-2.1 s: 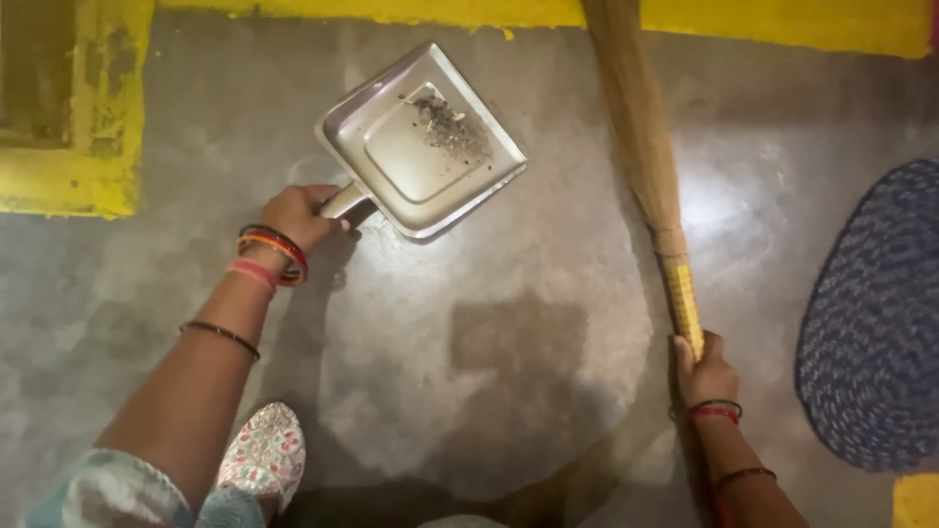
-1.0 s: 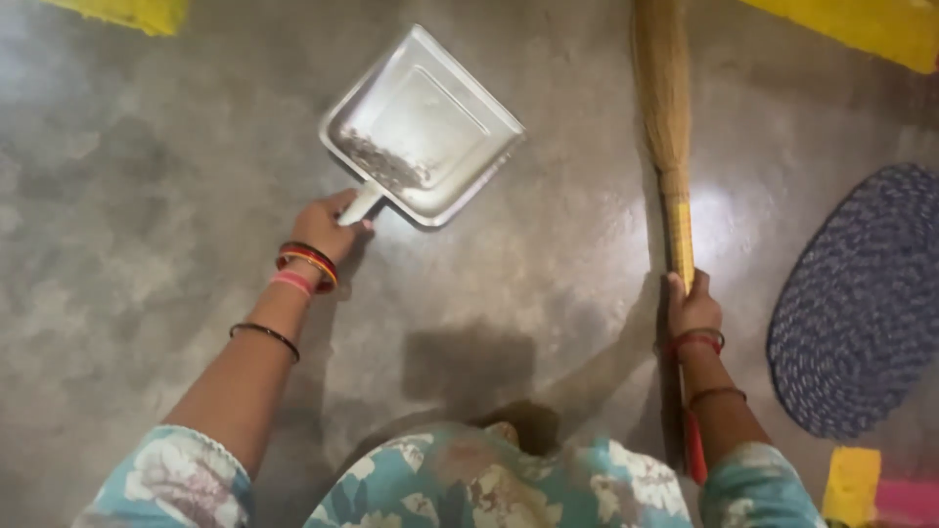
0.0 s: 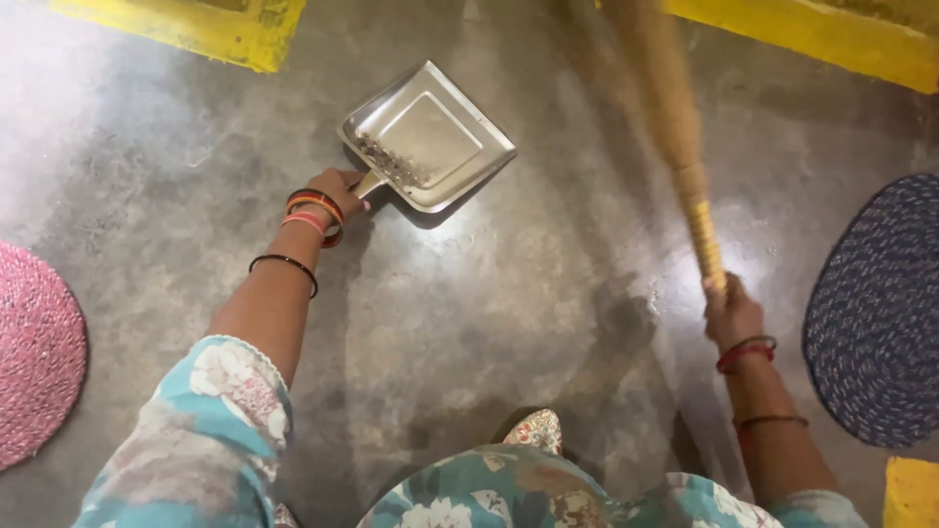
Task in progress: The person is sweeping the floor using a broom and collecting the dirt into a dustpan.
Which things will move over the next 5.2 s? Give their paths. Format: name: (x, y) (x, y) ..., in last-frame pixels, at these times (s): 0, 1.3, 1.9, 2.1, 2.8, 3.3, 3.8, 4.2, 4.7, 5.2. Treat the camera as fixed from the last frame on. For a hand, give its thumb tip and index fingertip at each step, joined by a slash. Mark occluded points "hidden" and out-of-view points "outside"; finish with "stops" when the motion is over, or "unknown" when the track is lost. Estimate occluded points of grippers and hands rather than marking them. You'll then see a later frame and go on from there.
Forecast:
metal dustpan: (425, 139) (341, 164) (302, 191) (310, 185) (238, 233) (239, 230) (204, 228) outside (55, 203) (135, 145)
grass broom with yellow and red handle: (694, 191) (624, 134) (468, 257) (509, 206) (421, 276) (484, 248) (439, 221) (397, 325) (453, 231) (522, 279)
left hand: (367, 209)/(369, 180) (268, 236)/(267, 203) (246, 262)/(245, 227) (248, 262)/(244, 228) (187, 316)/(181, 282) (183, 323)/(178, 291) (154, 333)/(146, 302) outside (54, 327)/(23, 292) (137, 276)/(106, 242)
right hand: (699, 283)/(705, 279) (654, 216)/(659, 231) (535, 327)/(541, 336) (565, 293)/(572, 296) (495, 334)/(500, 344) (537, 315)/(547, 318) (503, 290)/(514, 299) (480, 353)/(487, 328) (520, 290)/(538, 271) (596, 326)/(608, 303)

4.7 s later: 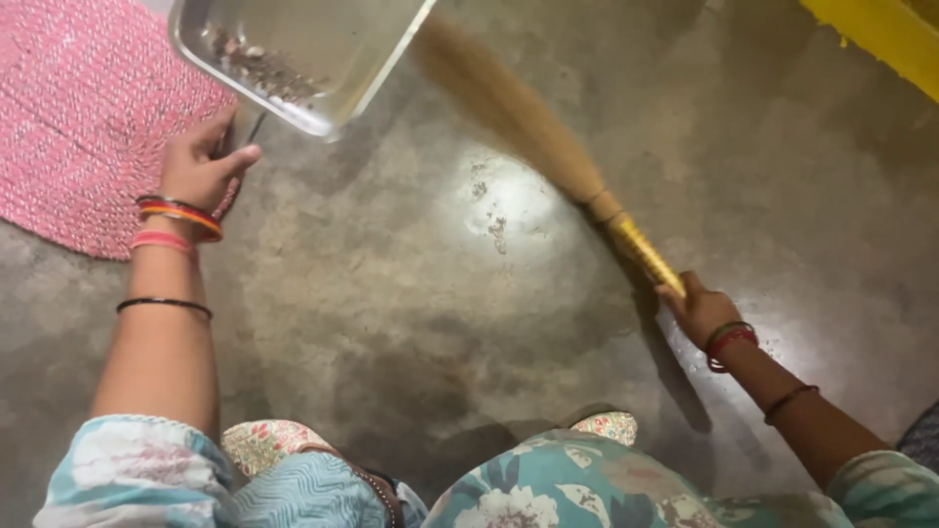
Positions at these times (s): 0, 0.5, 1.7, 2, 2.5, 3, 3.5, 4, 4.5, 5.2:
metal dustpan: (301, 37) (408, 9) (435, 104) (427, 103) (351, 140) (301, 169) (229, 109) (176, 76) (244, 43) (306, 16)
grass broom with yellow and red handle: (609, 213) (646, 284) (617, 200) (762, 171) (557, 217) (522, 219) (551, 172) (413, 288) (530, 180) (633, 201)
left hand: (255, 154)/(239, 110) (354, 137)/(337, 93) (380, 162)/(377, 129) (352, 177)/(352, 147) (283, 207)/(282, 173) (235, 259)/(234, 224) (173, 228)/(155, 192) (128, 178)/(95, 119) (223, 158)/(202, 105) (280, 149)/(261, 109)
right hand: (659, 295)/(677, 283) (711, 358)/(726, 341) (676, 288)/(677, 287) (766, 268)/(760, 285) (621, 296)/(623, 302) (590, 284)/(591, 294) (599, 255)/(606, 266) (506, 317)/(526, 299) (599, 247)/(625, 236) (697, 277)/(721, 266)

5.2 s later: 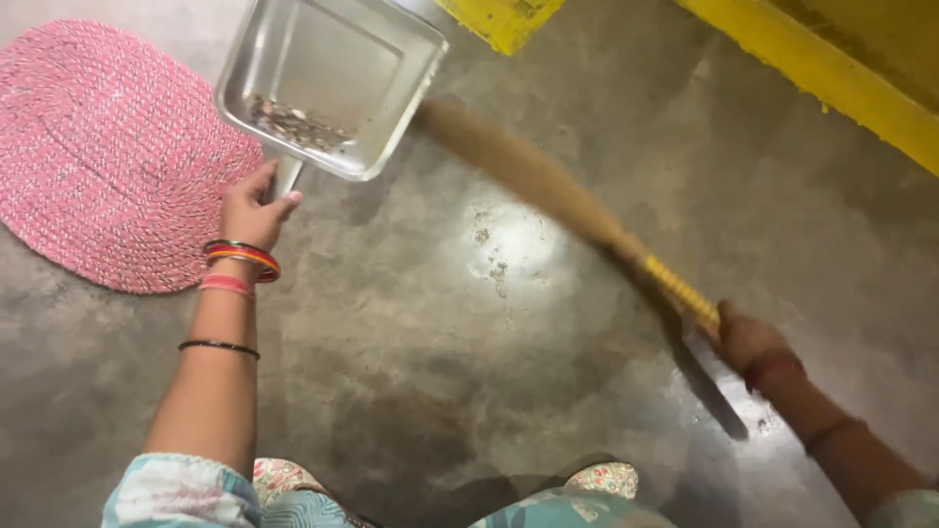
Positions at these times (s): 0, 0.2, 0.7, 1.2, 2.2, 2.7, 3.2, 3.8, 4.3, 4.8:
metal dustpan: (332, 81) (378, 99) (427, 144) (420, 145) (324, 195) (293, 222) (147, 172) (93, 180) (189, 167) (291, 222)
grass broom with yellow and red handle: (632, 251) (661, 188) (706, 160) (675, 186) (558, 167) (518, 211) (461, 333) (480, 222) (562, 313) (546, 125)
left hand: (299, 195)/(284, 159) (330, 200)/(316, 167) (366, 209)/(365, 177) (360, 213)/(361, 182) (265, 284)/(263, 251) (245, 318)/(241, 285) (153, 288)/(119, 252) (120, 319)/(77, 287) (187, 305)/(154, 271) (262, 332)/(244, 301)
right hand: (697, 327)/(721, 316) (727, 269)/(754, 259) (727, 235)/(743, 251) (715, 284)/(710, 305) (603, 240)/(610, 261) (577, 289)/(582, 305) (539, 373)/(550, 351) (554, 283)/(585, 268) (643, 365)/(662, 346) (603, 203)/(638, 197)

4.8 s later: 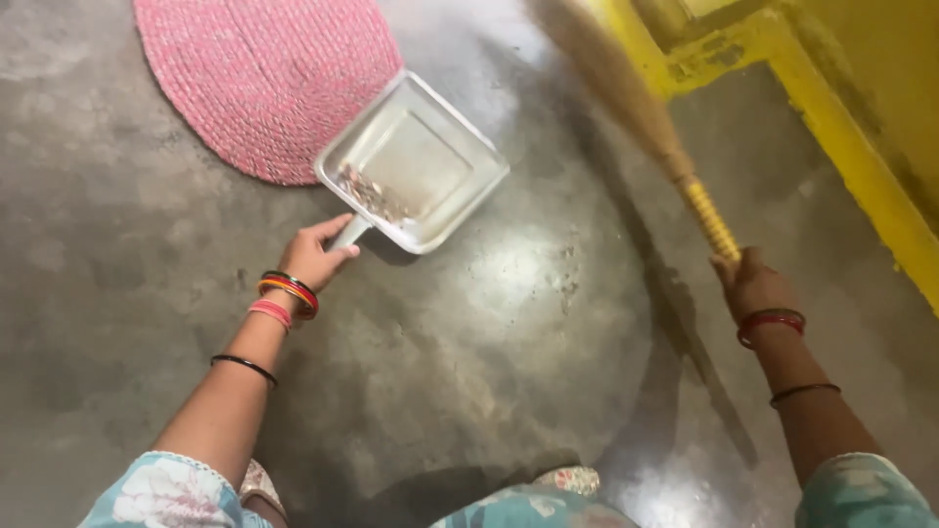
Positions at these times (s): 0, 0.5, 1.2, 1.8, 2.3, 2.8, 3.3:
metal dustpan: (411, 163) (403, 173) (365, 217) (350, 202) (361, 214) (418, 237) (407, 236)
grass broom with yellow and red handle: (681, 173) (581, 229) (589, 101) (680, 226) (591, 273) (627, 202) (555, 147)
left hand: (355, 248)/(348, 214) (351, 245)/(349, 214) (314, 295)/(307, 261) (303, 287)/(298, 254) (306, 295)/(303, 261) (362, 311)/(361, 280) (224, 148)/(181, 145)
right hand: (706, 260)/(736, 268) (629, 306)/(644, 304) (620, 167)/(641, 180) (727, 322)/(734, 328) (650, 356)/(644, 360) (647, 283)/(647, 295) (546, 230)/(582, 240)

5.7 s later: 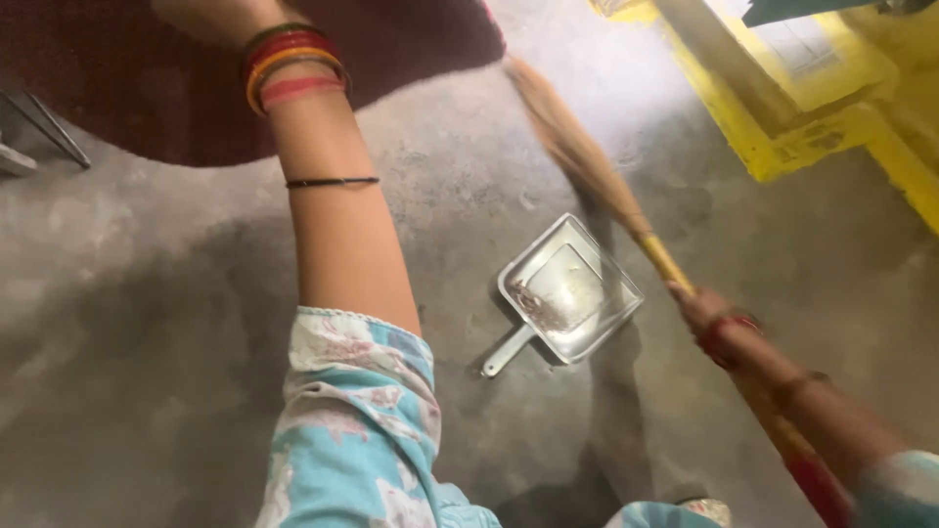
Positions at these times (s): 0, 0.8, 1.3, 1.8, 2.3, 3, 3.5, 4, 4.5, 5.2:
metal dustpan: (569, 289) (569, 289) (569, 289) (569, 289) (569, 289) (575, 295) (524, 280) (481, 269) (445, 285) (423, 241)
grass broom with yellow and red handle: (638, 227) (561, 135) (756, 178) (748, 247) (800, 244) (739, 282) (822, 293) (647, 343) (701, 388) (703, 377)
pink oval braided mat: hidden (247, 50) (340, 36) hidden hidden (581, 115) (581, 115) hidden hidden hidden
right hand: (668, 286)/(683, 319) (563, 177)/(571, 199) (756, 237)/(773, 257) (807, 310)/(834, 316) (815, 317)/(844, 331) (787, 347)/(811, 353) (846, 363)/(865, 380) (709, 417)/(710, 425) (746, 468)/(749, 473) (762, 456)/(774, 444)

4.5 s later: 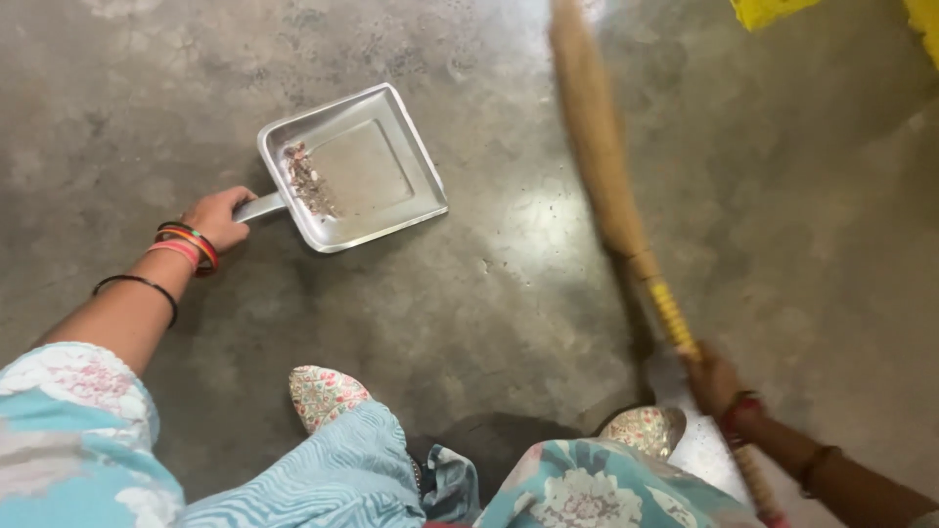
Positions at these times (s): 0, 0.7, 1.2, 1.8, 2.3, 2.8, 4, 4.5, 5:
metal dustpan: (351, 169) (311, 110) (288, 68) (327, 37) (320, 20) (277, 63) (318, 59) (404, 28) (395, 57)
grass broom with yellow and red handle: (647, 271) (651, 260) (621, 253) (450, 274) (616, 176) (673, 312) (603, 174) (673, 304) (720, 167)
left hand: (241, 226)/(253, 201) (216, 199)/(210, 174) (196, 139)/(188, 112) (230, 122)/(219, 95) (253, 127)/(240, 98) (212, 161)/(194, 130) (240, 170)/(225, 138) (308, 128)/(301, 95) (301, 147)/(295, 120)
right hand: (681, 349)/(686, 353) (700, 337)/(715, 324) (691, 303)/(712, 288) (534, 301)/(552, 280) (655, 253)/(683, 254) (751, 356)/(763, 330) (654, 231)/(677, 230) (746, 356)/(761, 342) (763, 242)/(794, 241)

